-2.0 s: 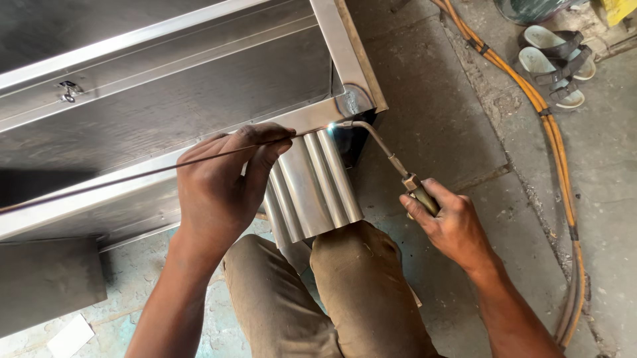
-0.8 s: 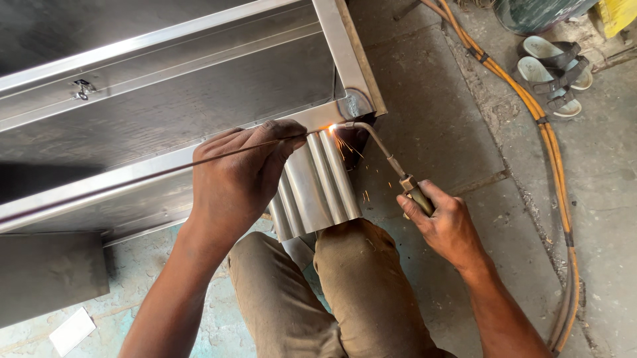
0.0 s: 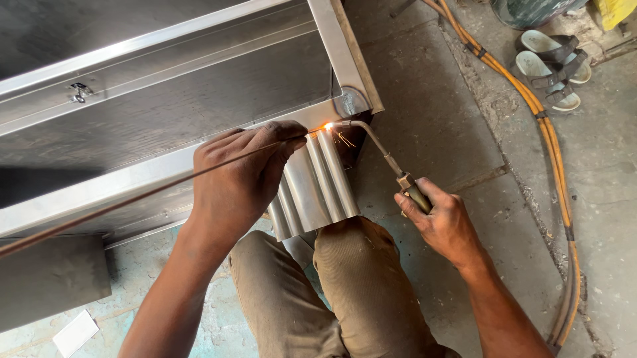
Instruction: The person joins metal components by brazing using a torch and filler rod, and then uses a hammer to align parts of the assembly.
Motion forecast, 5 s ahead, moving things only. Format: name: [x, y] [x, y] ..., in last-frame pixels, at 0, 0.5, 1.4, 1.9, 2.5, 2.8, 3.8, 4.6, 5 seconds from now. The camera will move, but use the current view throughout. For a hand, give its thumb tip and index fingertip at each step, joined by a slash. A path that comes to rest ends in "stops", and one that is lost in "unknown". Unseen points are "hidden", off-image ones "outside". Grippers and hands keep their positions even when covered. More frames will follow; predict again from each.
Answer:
long thin filler rod: [167, 182] [167, 181] [168, 183] [167, 190] [169, 196] stops

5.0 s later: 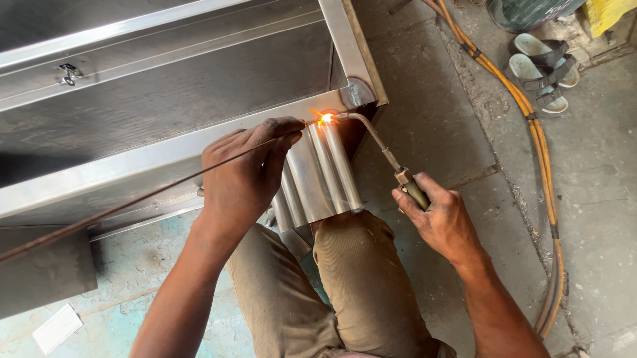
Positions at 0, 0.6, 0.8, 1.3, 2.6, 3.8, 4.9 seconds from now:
long thin filler rod: [167, 186] [166, 191] [166, 192] [165, 193] [177, 240] [167, 236] [235, 227]
left hand: [293, 134]/[295, 126] [291, 137]/[295, 129] [293, 137]/[296, 129] [288, 141]/[285, 127] [288, 157]/[287, 141] [283, 155]/[282, 142] [317, 142]/[316, 131]

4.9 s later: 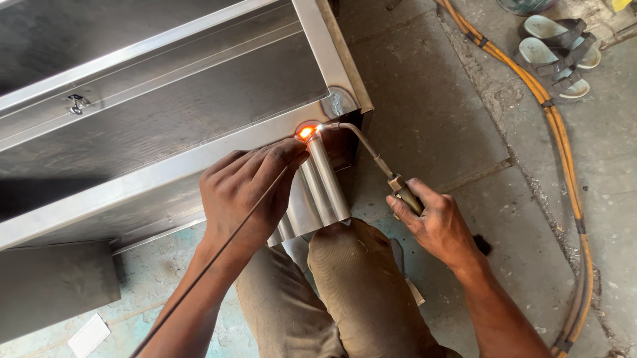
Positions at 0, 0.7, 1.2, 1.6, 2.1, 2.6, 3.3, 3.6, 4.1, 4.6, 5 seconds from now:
brass gas torch: [396, 183] [395, 183] [395, 183] [396, 183] [400, 182] [434, 170] [394, 148] [395, 154] [396, 159] [393, 158] [390, 157]
long thin filler rod: [224, 246] [197, 246] [206, 245] [208, 246] [145, 237] [71, 290] [120, 268] [131, 266] [160, 273] [170, 269] [173, 269]
left hand: [302, 156]/[300, 144] [299, 154]/[295, 145] [303, 154]/[297, 146] [300, 155]/[298, 145] [205, 187]/[195, 176] [91, 263]/[90, 250] [206, 193]/[198, 184] [216, 187]/[207, 175] [222, 202]/[214, 195] [225, 195]/[218, 189] [230, 195]/[221, 185]
right hand: [391, 200]/[402, 199] [390, 200]/[401, 199] [390, 201]/[400, 201] [390, 200]/[402, 203] [395, 199]/[406, 201] [429, 192]/[438, 180] [396, 173]/[408, 159] [398, 179]/[406, 166] [398, 183]/[403, 163] [397, 180]/[400, 162] [394, 178]/[396, 163]

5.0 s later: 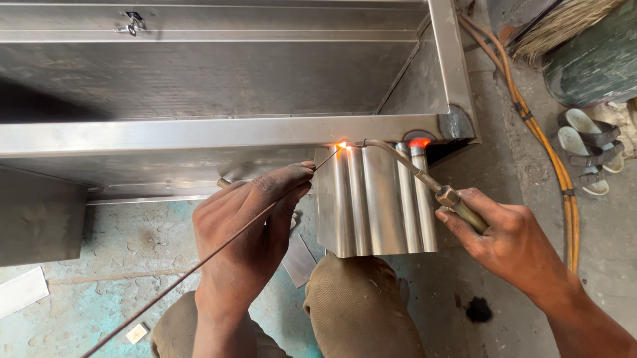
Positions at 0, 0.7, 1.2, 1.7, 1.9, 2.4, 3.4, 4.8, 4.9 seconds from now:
long thin filler rod: [217, 251] [229, 253] [242, 252] [244, 253] [243, 250] [234, 253] [216, 254] [201, 261] [202, 260]
right hand: [446, 219]/[451, 204] [448, 218]/[453, 204] [449, 218]/[455, 204] [448, 216]/[457, 201] [448, 217]/[457, 203] [445, 215]/[458, 205] [447, 216]/[456, 203] [454, 214]/[465, 199] [454, 213]/[466, 198]

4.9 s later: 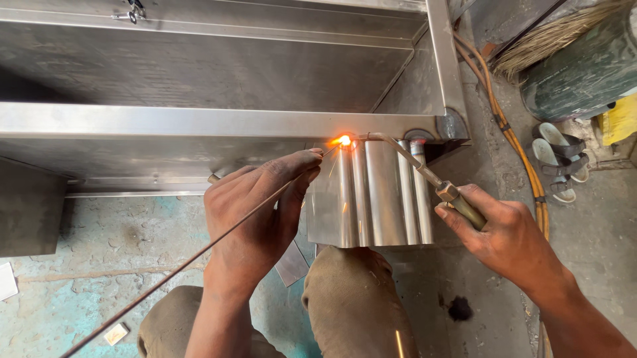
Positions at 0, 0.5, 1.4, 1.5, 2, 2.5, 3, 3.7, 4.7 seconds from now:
long thin filler rod: [207, 248] [211, 246] [213, 248] [220, 248] [216, 249] [208, 251] [203, 252] [203, 253] [192, 248]

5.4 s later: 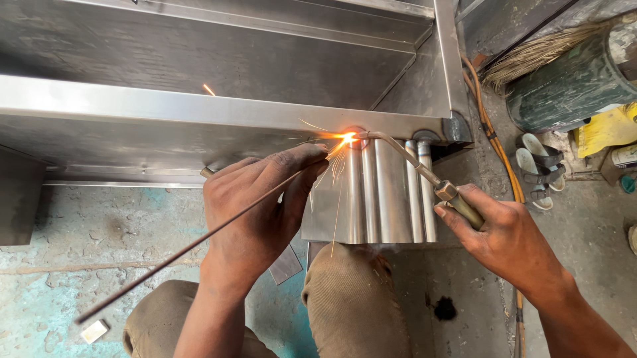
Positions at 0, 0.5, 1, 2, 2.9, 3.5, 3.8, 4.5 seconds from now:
brass gas torch: [446, 190] [447, 189] [451, 194] [443, 204] stops
long thin filler rod: [214, 231] [207, 214] [198, 242] [232, 231] [234, 227] [239, 227] [236, 228] [233, 229]
left hand: [320, 166]/[317, 149] [314, 164]/[308, 150] [302, 171]/[294, 161] [319, 178]/[316, 165] [320, 177]/[317, 164] [322, 178]/[322, 164] [324, 176]/[325, 161] [318, 176]/[317, 163]
right hand: [444, 213]/[453, 200] [442, 211]/[453, 201] [445, 224]/[450, 206] [435, 231]/[444, 218] [434, 231]/[441, 219] [435, 226]/[444, 222] stops

